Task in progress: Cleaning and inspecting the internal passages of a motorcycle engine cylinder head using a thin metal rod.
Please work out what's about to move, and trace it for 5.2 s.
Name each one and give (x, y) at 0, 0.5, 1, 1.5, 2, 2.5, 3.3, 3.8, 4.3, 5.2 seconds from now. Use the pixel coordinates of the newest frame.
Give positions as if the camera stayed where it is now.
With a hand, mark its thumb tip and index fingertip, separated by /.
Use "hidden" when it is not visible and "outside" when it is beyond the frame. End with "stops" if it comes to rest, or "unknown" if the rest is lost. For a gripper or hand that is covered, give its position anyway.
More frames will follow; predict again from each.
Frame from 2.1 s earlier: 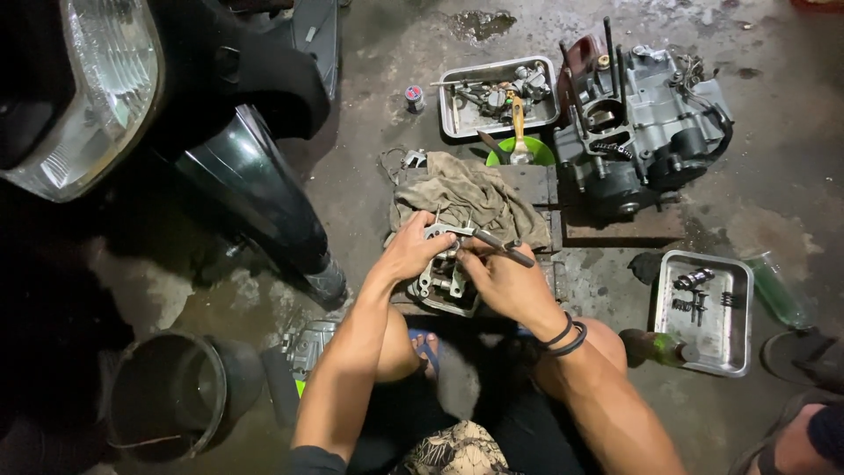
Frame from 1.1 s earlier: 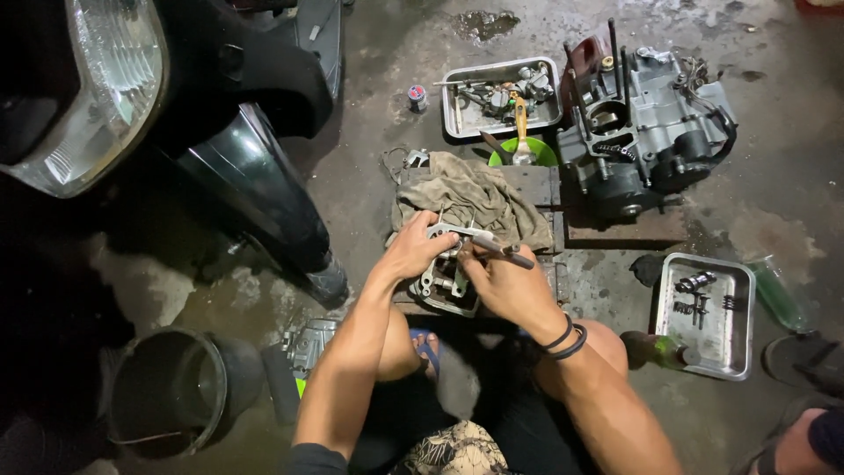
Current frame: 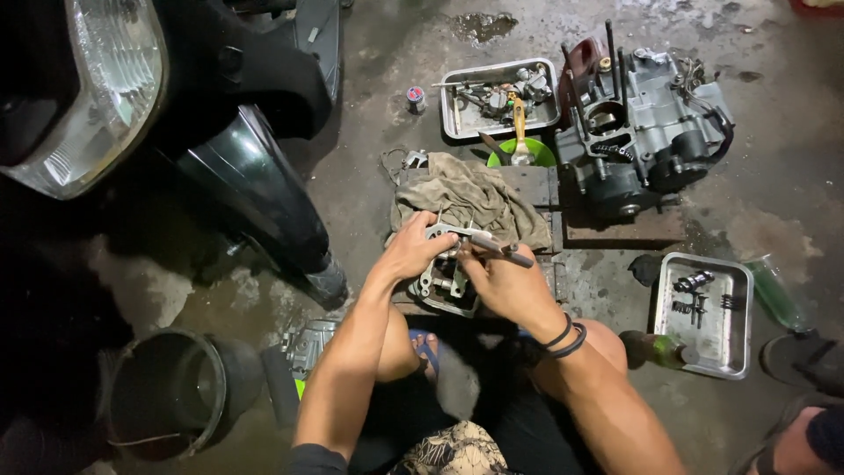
thin metal rod with dark T-handle: (488, 251) (487, 248) (504, 252) (548, 222) (540, 209) (551, 216) (551, 211) (556, 212) (555, 220) (525, 231)
left hand: (454, 239)/(440, 229) (455, 238)/(439, 228) (451, 233)/(435, 230) (672, 349)/(671, 345) (691, 360)/(681, 344) (731, 405)/(714, 372) (410, 189)/(399, 204) (435, 199)/(432, 189) (434, 223)/(424, 222) (458, 239)/(458, 233)
right hand: (469, 256)/(465, 257) (467, 261)/(470, 259) (474, 254)/(471, 261) (551, 213)/(549, 214) (551, 201)/(547, 209) (542, 206)/(537, 211) (545, 201)/(541, 203) (556, 199)/(550, 203) (541, 214)/(545, 214) (521, 222)/(524, 232)

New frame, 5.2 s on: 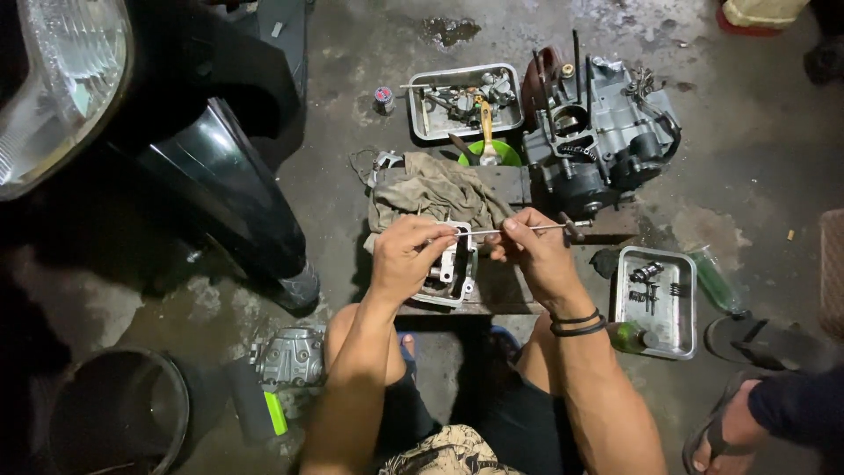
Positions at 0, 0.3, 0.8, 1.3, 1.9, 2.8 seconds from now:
thin metal rod with dark T-handle: (514, 230) (513, 226) (511, 221) (533, 210) (519, 224) (522, 218)
left hand: (453, 238)/(454, 232) (445, 232)/(443, 228) (439, 226)/(434, 226) (408, 211)/(406, 228) (449, 235)/(452, 223) (446, 230)/(452, 224)
right hand: (508, 221)/(509, 231) (515, 215)/(512, 225) (522, 209)/(521, 220) (545, 202)/(543, 212) (509, 215)/(504, 225) (527, 210)/(517, 212)

